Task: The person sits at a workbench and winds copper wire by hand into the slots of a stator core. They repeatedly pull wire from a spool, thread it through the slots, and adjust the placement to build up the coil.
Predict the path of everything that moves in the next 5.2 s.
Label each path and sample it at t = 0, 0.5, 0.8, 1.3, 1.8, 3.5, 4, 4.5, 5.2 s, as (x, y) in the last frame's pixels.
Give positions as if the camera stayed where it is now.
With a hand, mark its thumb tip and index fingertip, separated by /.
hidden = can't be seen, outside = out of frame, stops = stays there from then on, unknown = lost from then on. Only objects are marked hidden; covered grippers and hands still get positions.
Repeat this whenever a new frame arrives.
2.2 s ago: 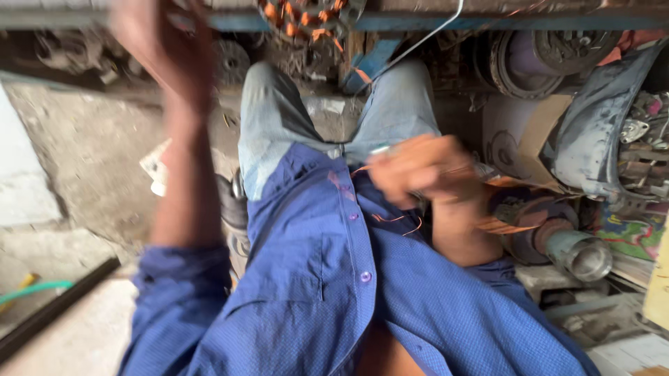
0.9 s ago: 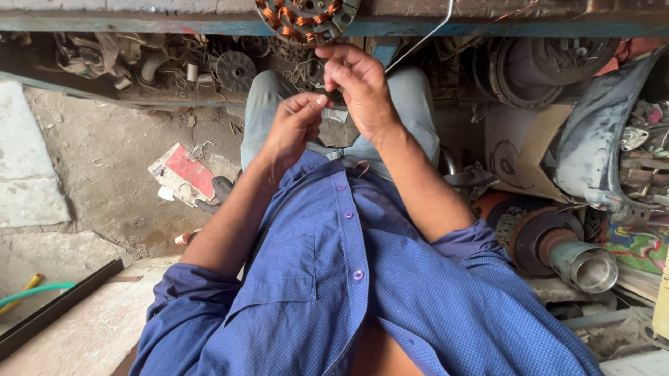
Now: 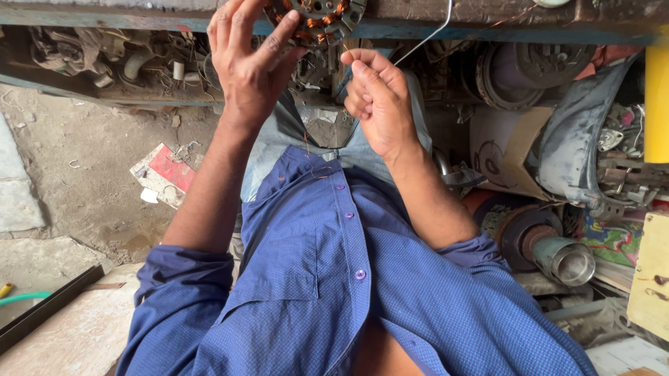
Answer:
round stator core with copper coils: (316, 16) (322, 15) (319, 18) (320, 19) (321, 20) (315, 11) outside stops
pale plastic spool of copper wire: (552, 2) (552, 2) (552, 2) (552, 2) (552, 2) (552, 2) (552, 2) (522, 27) (486, 56)
thin strand of copper wire: (347, 49) (309, 87) (352, 100) (357, 90) (356, 85) (282, 97) (312, 50) stops
left hand: (304, 49)/(297, 11) (303, 58)/(299, 19) (304, 56)/(295, 21) (301, 57)/(296, 18) (303, 59)/(298, 21) (288, 38)/outside (344, 102)/(345, 78) (373, 117)/(374, 82) (418, 99)/(406, 100)
right hand: (359, 65)/(348, 61) (326, 102)/(313, 93) (369, 106)/(357, 99) (371, 85)/(361, 82) (374, 78)/(368, 72) (293, 126)/(284, 108) unknown

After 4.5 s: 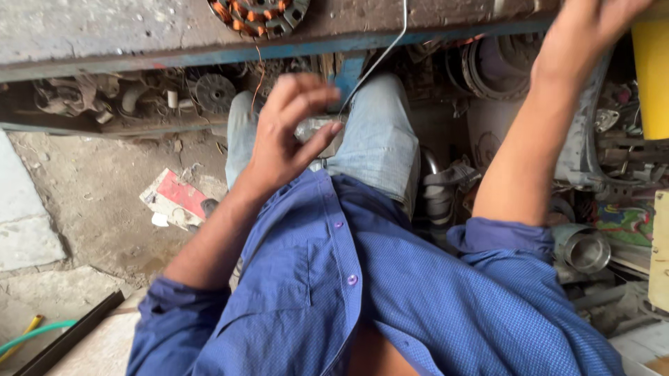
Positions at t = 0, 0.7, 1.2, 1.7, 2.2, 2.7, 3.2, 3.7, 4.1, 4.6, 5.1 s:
pale plastic spool of copper wire: (461, 25) (432, 57) (416, 83) (394, 185) (411, 194) (387, 159) (416, 149) (446, 159) (591, 85) (471, 170) (414, 113)
thin strand of copper wire: (259, 73) (259, 73) (259, 73) (320, 111) (369, 142) (362, 145) (354, 148) (367, 155) (355, 160) (338, 166) (317, 174)
left hand: (339, 126)/(334, 93) (371, 106)/(361, 108) (389, 140)/(381, 131) (377, 125)/(367, 121) (373, 128)/(363, 126) (342, 129)/(346, 125) (361, 141)/(354, 135) (357, 146)/(347, 139) (343, 185)/(334, 182) (264, 12)/(253, 10) (320, 149)/(309, 142)
right hand: (583, 2)/outside (436, 70)/(467, 25) (433, 99)/(449, 52) (423, 171)/(415, 125) (451, 171)/(427, 121) (422, 141)/(402, 97) (466, 125)/(424, 89) (500, 125)/(442, 100) (599, 59)/(585, 47) (463, 136)/(427, 98) (434, 111)/(446, 64)

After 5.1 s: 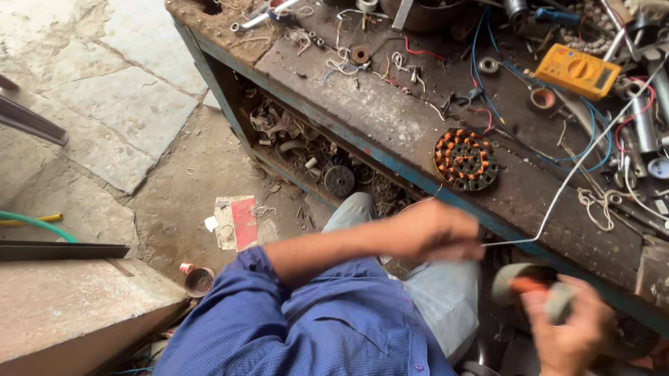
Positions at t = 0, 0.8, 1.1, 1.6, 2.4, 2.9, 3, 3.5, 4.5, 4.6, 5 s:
pale plastic spool of copper wire: (531, 291) (617, 363) (509, 312) (518, 349) (603, 322) (547, 361) (593, 349) (514, 345) (641, 342) (608, 322) (526, 326)
thin strand of copper wire: (487, 263) (512, 300) (508, 292) (510, 296) (500, 316) (507, 301) (513, 302) (526, 291) (512, 315) (514, 320) (539, 274)
left hand: (465, 258)/(458, 249) (479, 301)/(476, 289) (488, 305)/(492, 295) (504, 288)/(472, 266) (473, 324)/(468, 312) (489, 305)/(476, 293) (481, 310)/(469, 299) (513, 289)/(502, 275) (483, 326)/(475, 313) (487, 329)/(479, 313) (524, 266)/(522, 246)
right hand: (537, 305)/(562, 284) (632, 367)/(603, 312) (524, 323)/(535, 291) (564, 349)/(512, 300) (628, 340)/(617, 311) (585, 353)/(548, 315) (628, 348)/(591, 312) (552, 344)/(534, 302) outside/(660, 336) (613, 337)/(649, 330) (546, 336)/(557, 302)

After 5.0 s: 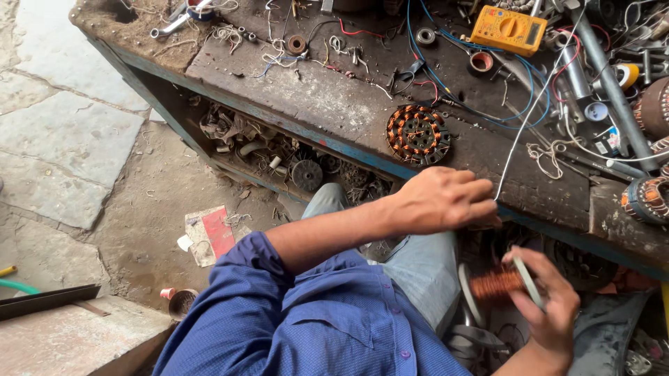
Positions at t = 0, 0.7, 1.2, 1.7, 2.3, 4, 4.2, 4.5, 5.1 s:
round stator core with copper coils: (418, 135) (418, 135) (418, 135) (418, 135) (418, 135) (418, 135) (418, 135) (419, 133) (399, 137)
pale plastic spool of copper wire: (499, 286) (508, 321) (474, 299) (510, 260) (468, 257) (592, 192) (600, 181) stops
thin strand of copper wire: (498, 238) (498, 254) (468, 267) (459, 230) (433, 228) (530, 209) stops
left hand: (486, 231)/(480, 212) (488, 247)/(467, 234) (475, 258)/(458, 244) (434, 235)/(446, 227) (411, 231)/(417, 220) (405, 215)/(409, 201) (412, 178)/(414, 147) (426, 169)/(427, 124) (413, 165)/(410, 139)
right hand: (517, 292)/(523, 257) (544, 309)/(514, 265) (507, 286)/(481, 251) (537, 255)/(495, 230) (508, 249)/(466, 228) (569, 198)/(605, 197) (497, 198)/(512, 191) (422, 187)/(431, 177) (386, 210)/(395, 193)

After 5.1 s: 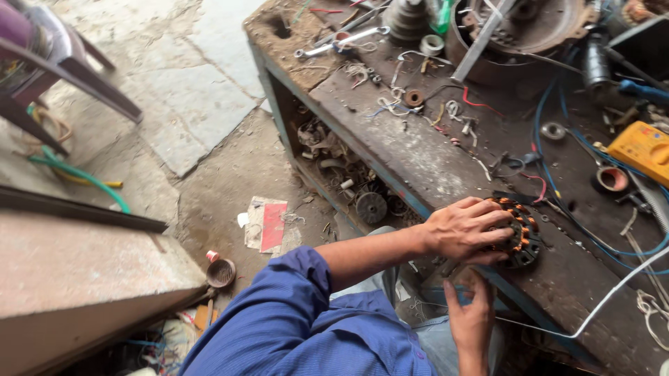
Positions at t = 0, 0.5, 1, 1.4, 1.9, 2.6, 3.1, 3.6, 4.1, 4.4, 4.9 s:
round stator core with copper coils: (510, 232) (501, 232) (500, 232) (502, 233) (519, 214) (564, 233) (571, 238) (569, 238) (571, 237) (567, 234) (522, 223)
left hand: (503, 257)/(511, 231) (498, 264)/(493, 233) (491, 263)/(491, 232) (501, 258)/(496, 220) (507, 218)/(504, 195) (513, 217)/(512, 207) (510, 240)/(514, 218) (500, 240)/(518, 226) (497, 236)/(516, 226) (499, 237)/(513, 224) (485, 237)/(492, 223)
right hand: (448, 283)/(465, 271) (461, 285)/(460, 278) (469, 288)/(468, 279) (477, 298)/(489, 288) (492, 291)/(500, 273) (488, 264)/(494, 254) (512, 279)/(511, 272) (476, 260)/(475, 251) (485, 256)/(479, 250) (503, 278)/(500, 271) (499, 270)/(495, 260)

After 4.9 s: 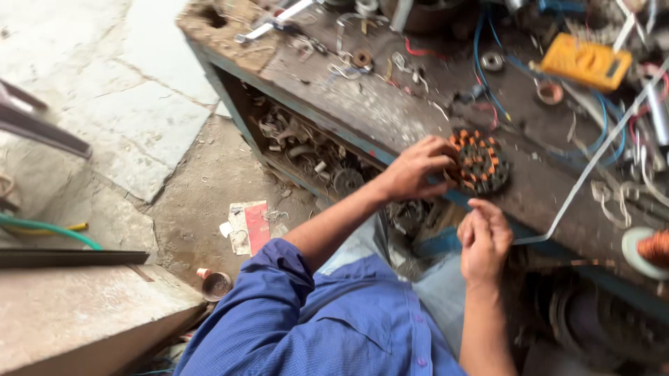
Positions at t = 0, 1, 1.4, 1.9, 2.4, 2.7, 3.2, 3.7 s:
round stator core with copper coils: (476, 163) (470, 169) (484, 174) (496, 168) (495, 165) (494, 164) (493, 166) (502, 165)
thin strand of copper wire: (585, 262) (585, 262) (585, 262) (585, 262) (492, 214) (622, 292) stops
left hand: (452, 186)/(454, 172) (452, 193)/(450, 175) (460, 195)/(459, 177) (466, 185)/(474, 174) (463, 181)/(470, 170) (469, 186)/(469, 169) (466, 194)/(466, 170) (469, 189)/(483, 170)
right hand: (474, 213)/(468, 205) (446, 201)/(443, 199) (451, 209)/(453, 202) (459, 219)/(458, 208) (499, 236)/(492, 225) (447, 224)/(441, 212) (459, 212)/(456, 199) (464, 200)/(455, 210)

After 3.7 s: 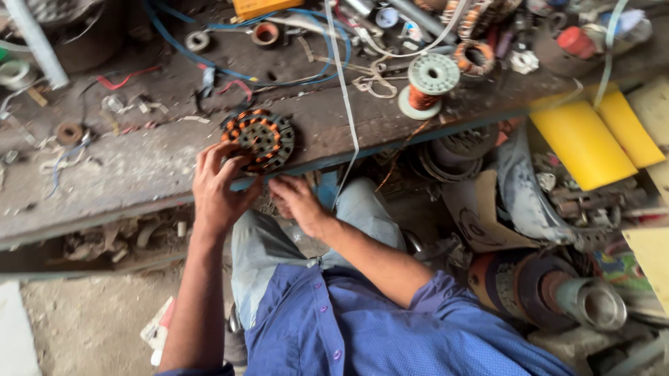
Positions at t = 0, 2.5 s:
right hand: (272, 182)/(274, 195) (432, 31)/(426, 21)

